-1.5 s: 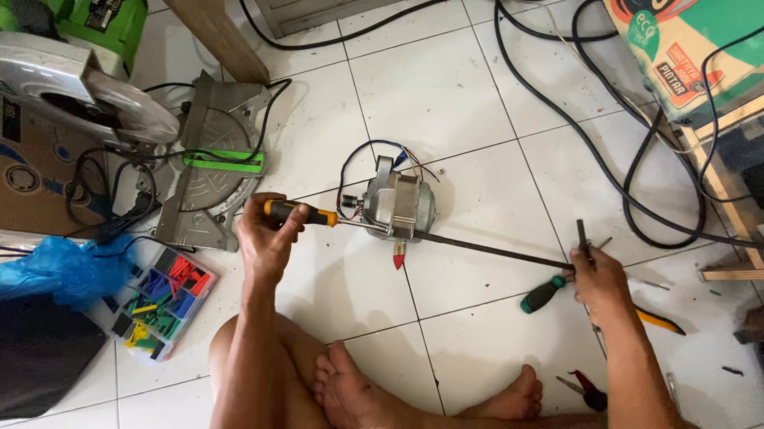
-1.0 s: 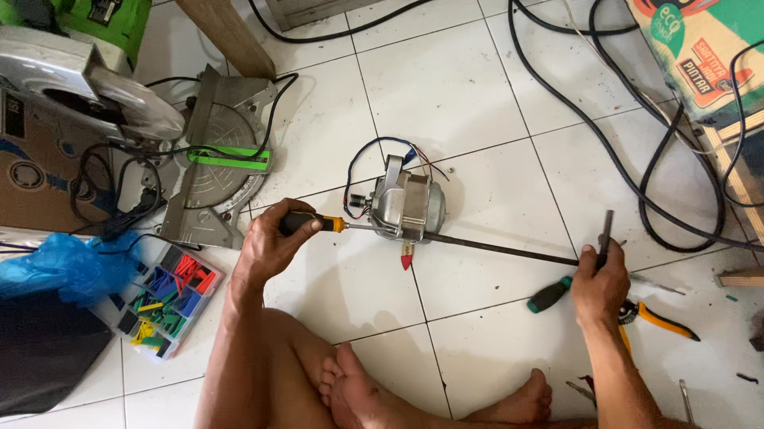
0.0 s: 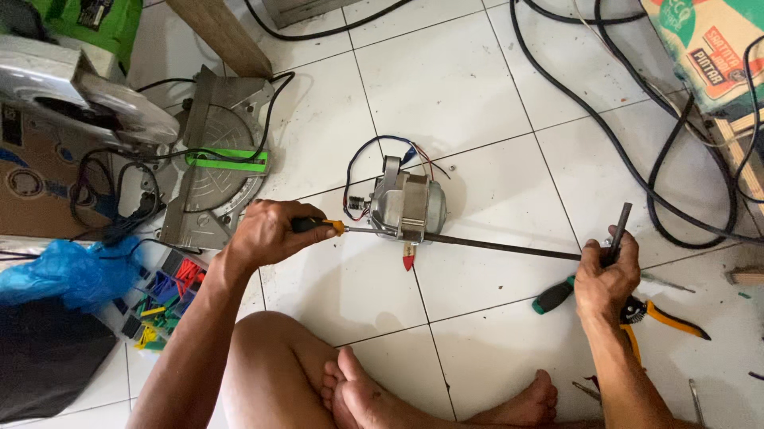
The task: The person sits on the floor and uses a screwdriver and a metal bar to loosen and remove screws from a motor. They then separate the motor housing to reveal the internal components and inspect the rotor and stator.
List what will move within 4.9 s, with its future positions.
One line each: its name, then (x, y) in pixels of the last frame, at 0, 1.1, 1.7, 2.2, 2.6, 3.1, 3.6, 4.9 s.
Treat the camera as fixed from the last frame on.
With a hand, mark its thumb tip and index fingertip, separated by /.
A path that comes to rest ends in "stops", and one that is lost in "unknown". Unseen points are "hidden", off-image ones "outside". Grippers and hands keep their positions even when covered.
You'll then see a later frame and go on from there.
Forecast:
left hand: (333, 236)/(324, 229) (331, 250)/(323, 224) (324, 249)/(320, 217) (324, 210)/(320, 223) (308, 228)/(307, 218) (316, 228)/(313, 221) (315, 234)/(312, 221) (312, 227)/(309, 220)
right hand: (597, 247)/(613, 236) (587, 243)/(606, 234) (589, 242)/(607, 233) (588, 245)/(606, 234) (585, 244)/(603, 233) stops

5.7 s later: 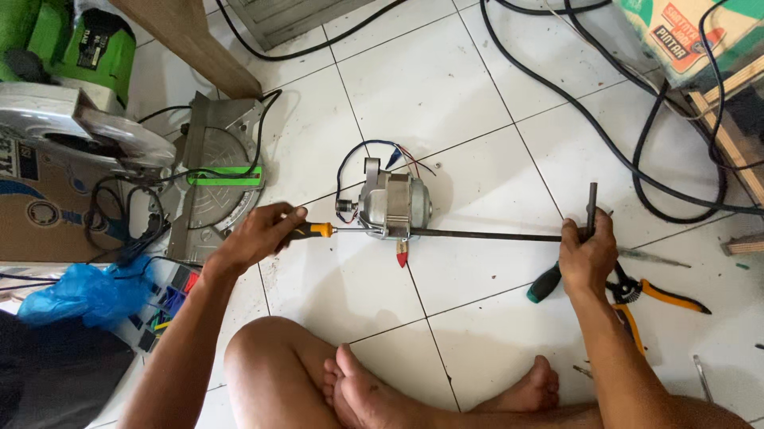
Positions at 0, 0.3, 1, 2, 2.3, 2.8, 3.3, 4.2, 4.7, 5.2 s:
left hand: (306, 219)/(302, 230) (298, 230)/(299, 221) (299, 226)/(299, 220) (304, 220)/(299, 228) (300, 221)/(300, 224) (300, 215)/(301, 222) (289, 210)/(299, 219) (287, 225)/(290, 208) (296, 215)/(302, 215) (323, 217)/(312, 222)

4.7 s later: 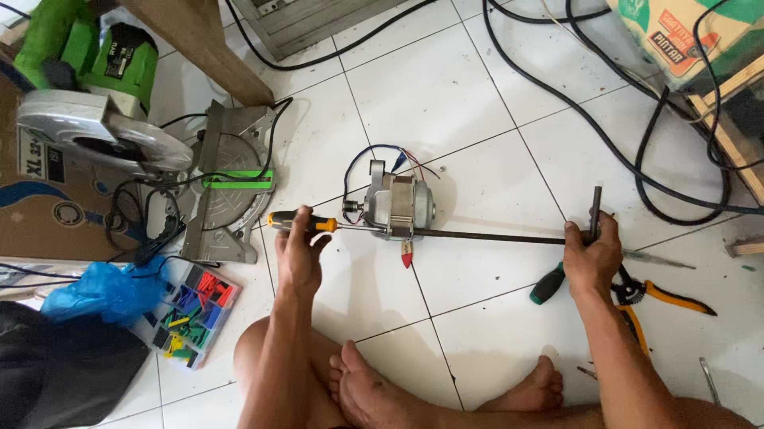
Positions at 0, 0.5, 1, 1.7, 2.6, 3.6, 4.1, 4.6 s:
yellow and black screwdriver: (321, 224) (320, 229) (320, 236) (323, 234) (326, 238) (324, 230) (302, 235) (351, 230)
black T-handle socket wrench: (503, 238) (502, 238) (502, 239) (498, 237) (506, 254) stops
left hand: (304, 215)/(310, 216) (329, 218)/(320, 223) (335, 218)/(333, 235) (352, 234)/(341, 226) (356, 238)/(349, 234) (357, 232)/(351, 231) (334, 234)/(328, 232) (378, 241)/(364, 235)
right hand: (572, 230)/(594, 218) (571, 229)/(593, 218) (583, 231)/(602, 218) (563, 255)/(563, 244) (517, 265)/(513, 241) (420, 246)/(419, 231) (414, 253)/(416, 242) (426, 282)/(428, 268)

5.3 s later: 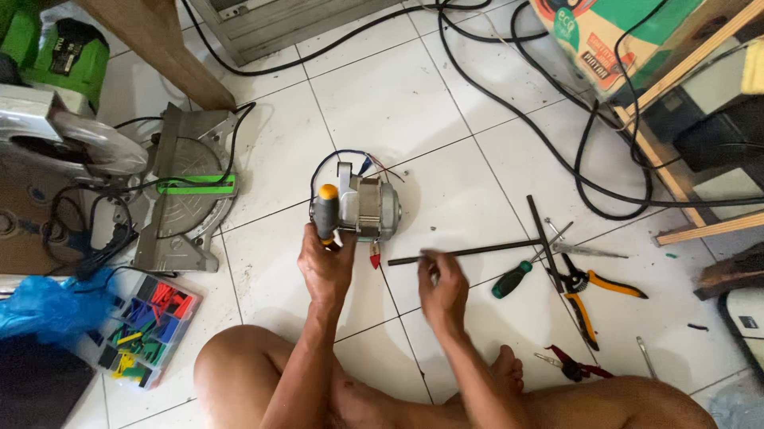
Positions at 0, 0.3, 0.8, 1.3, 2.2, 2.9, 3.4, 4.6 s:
yellow and black screwdriver: (327, 230) (334, 233) (297, 245) (370, 283) (372, 286) (379, 295) (383, 288) (394, 289)
long silver bolt: hidden hidden (338, 241) (415, 290) (421, 292) (429, 299) (425, 308) (425, 307)
small metal nut: (432, 228) (433, 240) (436, 264) (438, 292) (432, 293) hidden hidden hidden
left hand: (341, 241)/(331, 244) (342, 239)/(326, 242) (329, 256)/(322, 251) (398, 297)/(391, 297) (407, 298)/(393, 299) (416, 306)/(401, 305) (417, 295)/(402, 305) (420, 294)/(407, 303)
right hand: (423, 266)/(424, 259) (434, 246)/(427, 236) (454, 268)/(453, 258) (446, 304)/(443, 295) (439, 306)/(438, 297) (450, 298)/(444, 314) (443, 303)/(440, 325) (441, 297)/(435, 315)

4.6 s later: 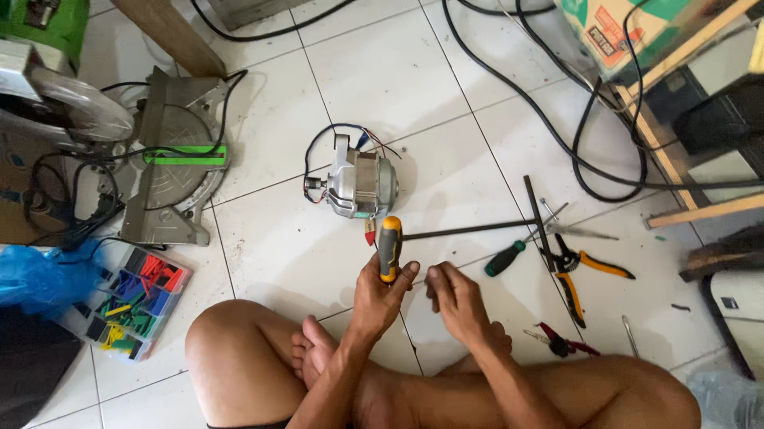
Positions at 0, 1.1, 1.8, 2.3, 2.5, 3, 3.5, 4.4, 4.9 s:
yellow and black screwdriver: (389, 263) (325, 136) (327, 133) (306, 135) (288, 165) (288, 192) (300, 188) (302, 204) (326, 223)
silver electric motor: (361, 182) (358, 179) (358, 182) (360, 178) (360, 178) (360, 176) (362, 200) (366, 197) (366, 195)
long silver bolt: (419, 282) (465, 203) stops
left hand: (416, 269)/(401, 278) (339, 163)/(339, 155) (341, 165)/(340, 156) (334, 155)/(323, 152) (314, 162)/(300, 176) (325, 184)/(314, 199) (333, 188)/(316, 201) (340, 203)/(325, 213) (353, 236)/(329, 230)
right hand: (435, 273)/(429, 290) (386, 166)/(382, 159) (386, 168)/(382, 160) (421, 162)/(419, 156) (434, 180)/(434, 172) (366, 225)/(384, 150) (373, 207)/(381, 163) (373, 177)/(386, 179) (360, 235)/(386, 160)

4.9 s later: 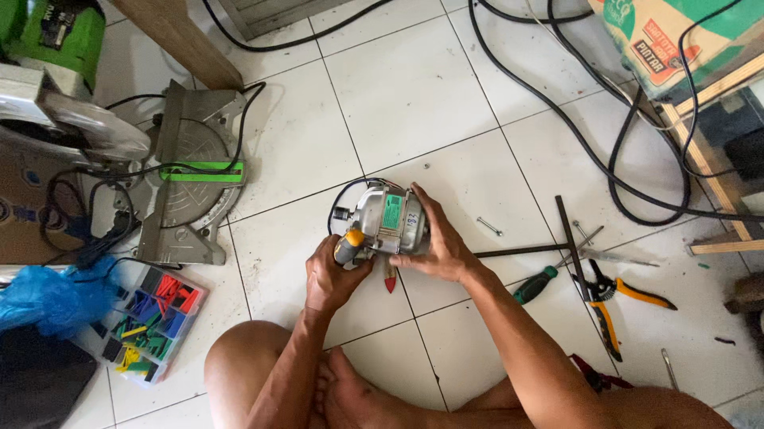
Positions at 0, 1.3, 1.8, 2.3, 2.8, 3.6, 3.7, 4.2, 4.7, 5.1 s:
yellow and black screwdriver: (346, 251) (360, 167) (361, 166) (324, 156) (331, 163) (494, 332) (509, 338) (495, 345) (482, 353) (482, 353)
black T-handle socket wrench: (491, 254) (491, 254) (491, 254) (505, 262) (512, 272) (520, 283) (524, 283) (534, 287) (573, 284) (533, 278)
green-handled screwdriver: (535, 285) (535, 285) (535, 285) (535, 285) (535, 285) (535, 285) (535, 285) (550, 307) (513, 298) (513, 298)
left hand: (374, 265)/(349, 259) (391, 197)/(361, 195) (391, 193)/(356, 187) (350, 148)/(340, 178) (363, 152)/(349, 164) (498, 353)/(487, 326) (526, 359)/(495, 326) (549, 335)/(529, 318) (452, 281)/(442, 269) (358, 230)/(347, 220)
right hand: (384, 270)/(411, 187) (458, 220)/(461, 218) (572, 280)/(586, 269) (581, 272)/(588, 268) (595, 265)/(597, 267) (593, 289)/(597, 293) (593, 291)/(597, 296) (598, 292)/(599, 295) (646, 269)/(634, 287) (641, 264)/(640, 303)

